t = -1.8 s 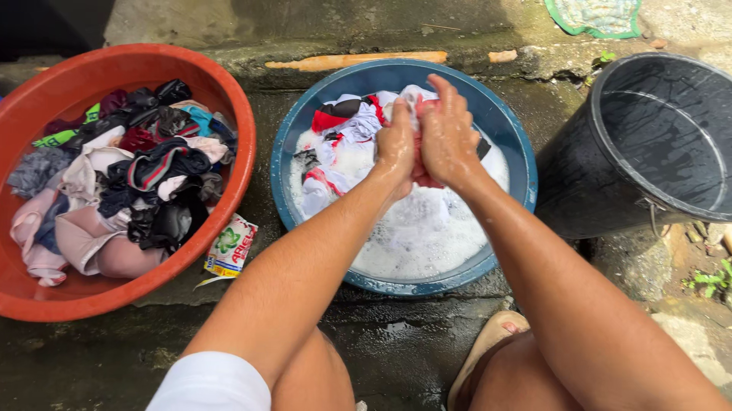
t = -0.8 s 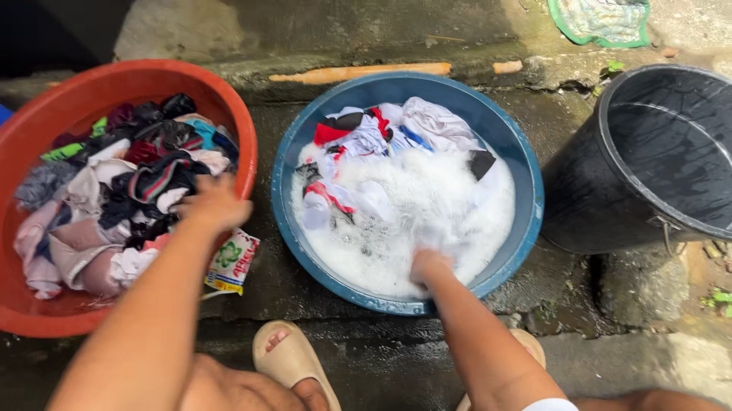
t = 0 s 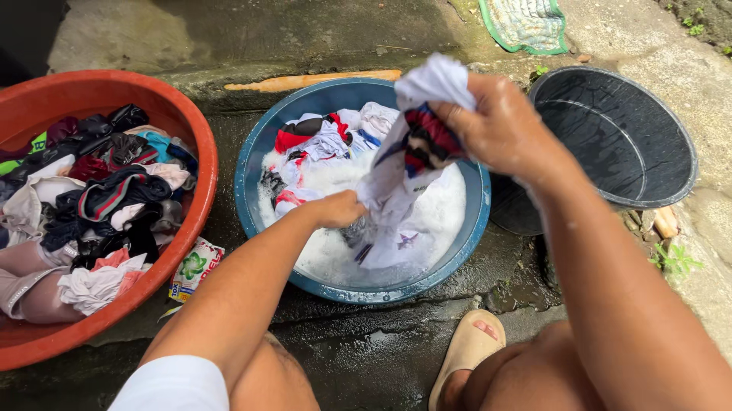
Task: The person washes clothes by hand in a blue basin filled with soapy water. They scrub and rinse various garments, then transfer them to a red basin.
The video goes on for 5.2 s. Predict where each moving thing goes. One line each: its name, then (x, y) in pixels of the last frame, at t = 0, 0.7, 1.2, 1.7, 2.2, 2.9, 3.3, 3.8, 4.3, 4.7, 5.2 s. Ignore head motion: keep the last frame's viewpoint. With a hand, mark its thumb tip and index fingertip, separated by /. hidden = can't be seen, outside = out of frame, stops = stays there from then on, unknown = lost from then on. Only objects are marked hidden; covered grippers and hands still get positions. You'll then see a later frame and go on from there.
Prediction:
white jersey with red and navy stripes: (412, 166) (403, 176) (408, 179) (412, 178) (411, 191) (360, 159) (368, 170) (362, 179) (366, 222) (371, 238) (447, 135)
left hand: (366, 209)/(356, 217) (392, 215)/(389, 162) (356, 103)/(353, 113) (360, 111)/(355, 138) (414, 162)/(412, 164) (299, 53)/(314, 49) (375, 109)/(378, 101) (279, 121)/(261, 104) (370, 246)/(354, 222) (364, 230)/(350, 216) (469, 18)/(486, 13)
right hand: (434, 102)/(430, 97) (427, 136)/(414, 113) (442, 128)/(437, 136) (449, 116)/(432, 131) (446, 105)/(443, 122) (419, 152)/(415, 136) (390, 154)/(382, 144) (453, 196)/(463, 183) (381, 255)/(384, 256) (408, 219)/(412, 227) (475, 92)/(510, 8)

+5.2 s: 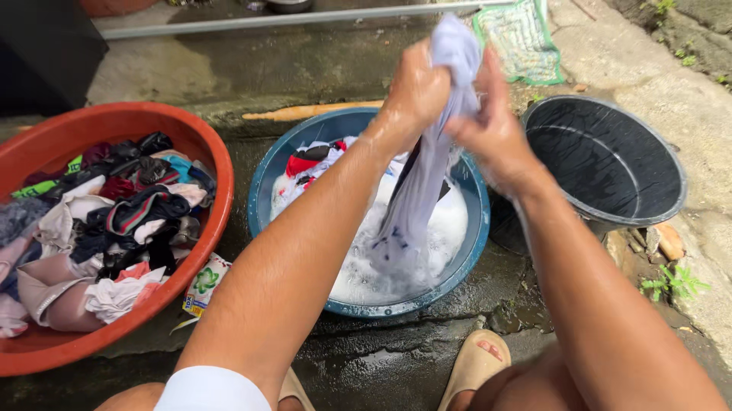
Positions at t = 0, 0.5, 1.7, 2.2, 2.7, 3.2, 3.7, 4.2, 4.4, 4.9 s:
white jersey with red and navy stripes: (426, 160) (379, 195) (372, 158) (379, 231) (348, 224) (144, 146) (178, 177) stops
white, black and red DSWD shirt: (304, 228) (304, 228) (304, 228) (304, 228) (304, 228) (304, 228) (347, 247) (413, 185) (409, 185) (371, 206)
left hand: (447, 60)/(463, 55) (334, 212)/(288, 197) (340, 151)/(370, 140) (415, 209)/(409, 223) (373, 196)/(369, 210) (108, 145)/(112, 150) (267, 191)/(283, 169) (325, 195)/(330, 195) (298, 139)/(306, 139) (391, 283)/(381, 272)
right hand: (451, 123)/(481, 51) (410, 158)/(416, 134) (354, 159)/(390, 118) (350, 263)/(345, 260) (326, 245)/(319, 239) (343, 285)/(333, 262) (352, 245)/(351, 247) (461, 120)/(457, 115) (476, 124)/(468, 127) (418, 275)/(424, 269)

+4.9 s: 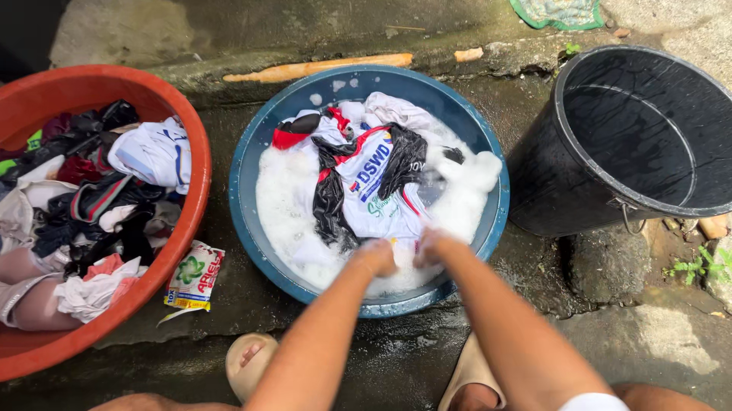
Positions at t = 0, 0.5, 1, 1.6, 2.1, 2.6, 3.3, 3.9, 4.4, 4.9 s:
white, black and red DSWD shirt: (372, 185) (374, 185) (366, 203) (358, 212) (362, 215) (376, 216) (375, 211) (356, 10) (379, 248) (383, 270)
left hand: (394, 270)/(383, 256) (389, 209)/(386, 200) (332, 183)/(316, 206) (319, 235)/(313, 216) (283, 225)/(285, 218) (373, 252)/(373, 236) (291, 217)/(290, 199) outside (334, 227)/(329, 210) (380, 236)/(373, 231)
right hand: (422, 259)/(430, 251) (406, 168)/(416, 142) (403, 193)/(386, 196) (385, 218)/(386, 219) (435, 191)/(428, 181) (393, 260)/(400, 241) (459, 196)/(454, 190) outside (430, 220)/(429, 173) (392, 265)/(404, 246)

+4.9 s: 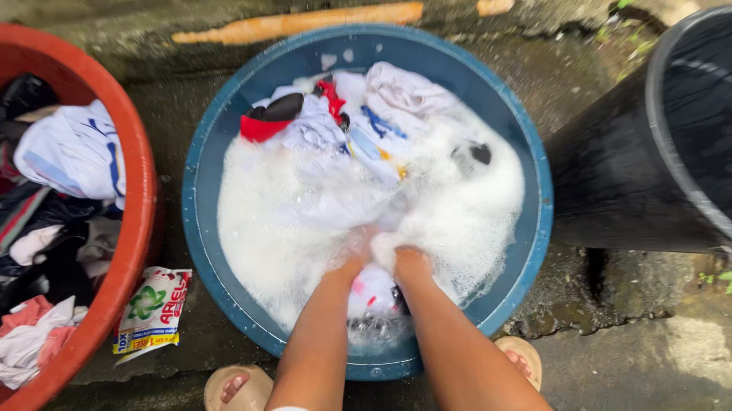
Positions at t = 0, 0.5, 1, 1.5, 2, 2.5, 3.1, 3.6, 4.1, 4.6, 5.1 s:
white, black and red DSWD shirt: (372, 280) (367, 255) (390, 206) (376, 264) (422, 245) (396, 147) (341, 216) (451, 158) (399, 255) (348, 326) (323, 292)
left hand: (369, 239)/(361, 232) (321, 197)/(317, 202) (262, 156)/(293, 154) (366, 247)/(358, 220) (435, 202)/(383, 118) outside (330, 178)/(316, 167) (450, 192)/(392, 115) (334, 96)/(407, 106) (409, 231)/(399, 248) (384, 224)/(363, 218)
right hand: (383, 268)/(396, 246) (442, 236)/(442, 217) (494, 170)/(493, 163) (391, 257)/(394, 257) (464, 97)/(443, 119) (398, 198)/(400, 161) (370, 168)/(377, 137) (472, 92)/(426, 90) (339, 223)/(388, 206) (323, 365)/(315, 361) (293, 335)/(300, 339)

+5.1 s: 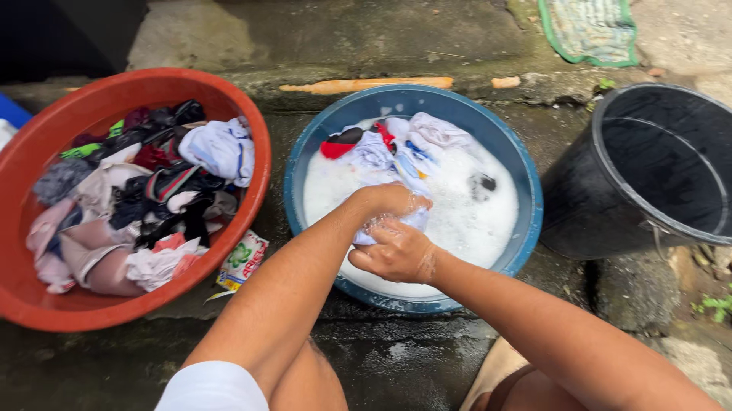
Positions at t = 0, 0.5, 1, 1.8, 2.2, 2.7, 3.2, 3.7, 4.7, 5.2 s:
white, black and red DSWD shirt: (395, 223) (249, 161) (157, 127) stops
plain white garment with black label: (482, 183) (482, 183) (476, 212) (465, 181) (485, 232) (469, 174) (443, 180) (403, 145) (421, 181) (416, 248)
left hand: (427, 207)/(409, 207) (216, 129)/(229, 129) (304, 182)/(297, 178) (410, 190)/(409, 182) (310, 132)/(311, 126) (444, 228)/(428, 208) (430, 108)/(448, 97) (369, 78)/(356, 24) (364, 114)/(348, 94) (408, 249)/(409, 224)
right hand: (368, 256)/(373, 259) (385, 232)/(370, 201) (443, 253)/(454, 236) (513, 114)/(510, 99) (522, 168)/(517, 160) (528, 68)/(522, 50) (488, 144)/(473, 113) (444, 191)/(447, 196) (497, 181)/(503, 176) (430, 265)/(430, 251)

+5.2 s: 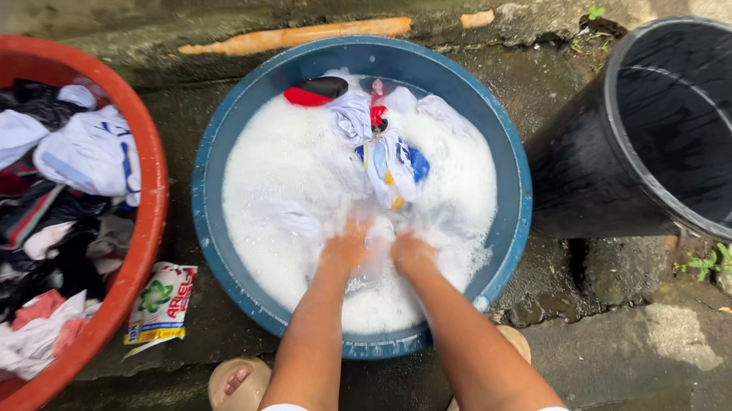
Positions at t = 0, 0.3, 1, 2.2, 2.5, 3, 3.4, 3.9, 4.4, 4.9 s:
plain white garment with black label: (377, 245) (363, 235) hidden hidden hidden hidden (342, 368) (11, 261) outside outside
white jersey with blue and yellow print: (391, 169) (391, 169) (391, 169) (391, 169) (391, 169) (391, 169) (391, 169) (391, 169) (361, 174) (401, 241)
left hand: (370, 244)/(368, 214) (355, 239)/(356, 215) outside (388, 157)/(359, 116) (338, 135)/(337, 118) (432, 191)/(407, 192) (428, 197)/(405, 209) (151, 93)/(190, 121) (90, 158)/(111, 155) (375, 247)/(357, 191)
right hand: (397, 258)/(397, 240) (390, 249)/(396, 242) (371, 231)/(377, 163) (448, 85)/(409, 70) (376, 143)/(409, 68) (351, 295)/(342, 292) (335, 275)/(338, 254) (293, 262)/(240, 254) (372, 238)/(376, 215) (392, 186)/(391, 193)

